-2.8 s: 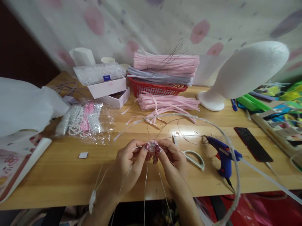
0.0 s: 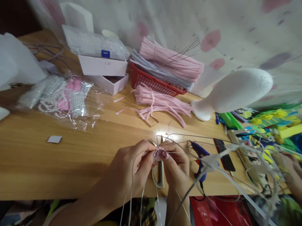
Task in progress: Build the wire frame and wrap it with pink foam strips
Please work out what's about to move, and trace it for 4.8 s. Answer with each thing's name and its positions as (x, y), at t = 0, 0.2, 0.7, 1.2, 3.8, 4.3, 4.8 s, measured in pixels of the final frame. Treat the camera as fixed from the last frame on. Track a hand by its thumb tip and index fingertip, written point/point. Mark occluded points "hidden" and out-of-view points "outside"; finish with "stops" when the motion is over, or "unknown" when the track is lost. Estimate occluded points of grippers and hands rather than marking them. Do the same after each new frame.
round wire frame with pink hub: (159, 154) (160, 155) (159, 156) (160, 158) (127, 152) (116, 155) (118, 154)
blue hot glue gun: (202, 156) (202, 156) (202, 156) (202, 156) (204, 166) (138, 143) (139, 141)
left hand: (154, 153)/(158, 157) (155, 154)/(159, 158) (155, 152)/(158, 159) (159, 154)/(160, 162) (125, 147)/(124, 150) (117, 149)/(114, 154) (115, 148)/(113, 152)
right hand: (163, 151)/(161, 152) (164, 152)/(162, 155) (164, 149)/(161, 158) (163, 148)/(162, 163) (189, 175)/(177, 167) (124, 149)/(128, 153) (124, 147)/(133, 152)

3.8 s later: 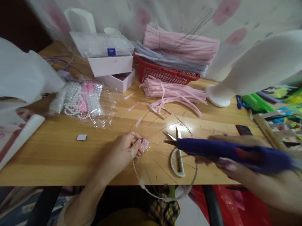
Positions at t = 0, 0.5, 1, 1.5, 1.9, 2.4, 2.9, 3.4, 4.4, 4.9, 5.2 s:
round wire frame with pink hub: (144, 145) (135, 149) stops
blue hot glue gun: (231, 154) (155, 136) (155, 134) (155, 134) (156, 133) (156, 137) (156, 138) (156, 139) (156, 139) (156, 142) (155, 140)
left hand: (142, 141)/(141, 143) (135, 143)/(132, 148) (133, 143)/(132, 146) (133, 142)/(132, 146) (133, 143)/(132, 145) (134, 143)/(132, 145) stops
right hand: (215, 163)/(198, 156) (143, 142)/(146, 146) (142, 140)/(151, 144) (142, 141)/(149, 144) (143, 140)/(148, 144) (143, 145)/(149, 146) (143, 146)/(146, 146) (143, 148)/(146, 147) (143, 147)/(144, 146) (143, 151)/(148, 153) (142, 149)/(148, 149)

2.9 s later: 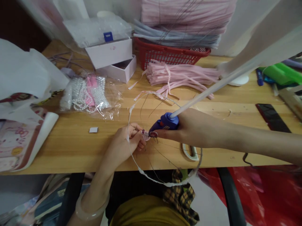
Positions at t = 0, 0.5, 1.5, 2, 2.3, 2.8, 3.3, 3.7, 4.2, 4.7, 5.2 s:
blue hot glue gun: (166, 123) (166, 124) (166, 123) (166, 127) (165, 124) (163, 120) (166, 120) (163, 120) (164, 116) (163, 116) (161, 117)
right hand: (153, 132)/(156, 132) (154, 133)/(156, 134) (154, 133)/(155, 133) (154, 137)/(159, 139) (152, 135)/(158, 136) (150, 130)/(157, 133) (153, 131)/(160, 132) (151, 132)/(162, 134) (151, 129)/(159, 130) (151, 126)/(158, 129) (150, 126)/(156, 129)

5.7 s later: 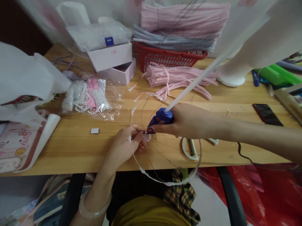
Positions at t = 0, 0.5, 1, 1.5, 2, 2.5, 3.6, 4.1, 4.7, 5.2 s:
blue hot glue gun: (162, 118) (162, 117) (162, 119) (162, 118) (162, 118) (162, 120) (164, 125) stops
right hand: (150, 127)/(158, 129) (150, 126)/(155, 128) (150, 128)/(156, 130) (150, 127)/(158, 128) (150, 128)/(157, 129) (152, 129)/(158, 130) (153, 134)/(153, 136) (152, 135)/(151, 135) stops

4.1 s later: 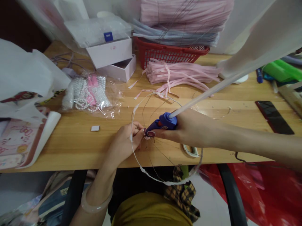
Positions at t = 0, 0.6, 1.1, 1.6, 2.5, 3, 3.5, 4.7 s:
blue hot glue gun: (164, 123) (165, 122) (164, 123) (165, 121) (165, 121) (166, 121) (168, 121) (166, 116)
right hand: (153, 132)/(152, 132) (153, 131)/(153, 132) (153, 133)/(151, 133) (153, 130)/(152, 132) (154, 130)/(153, 132) (154, 131)/(153, 133) (156, 130)/(156, 132) (155, 123)/(157, 128)

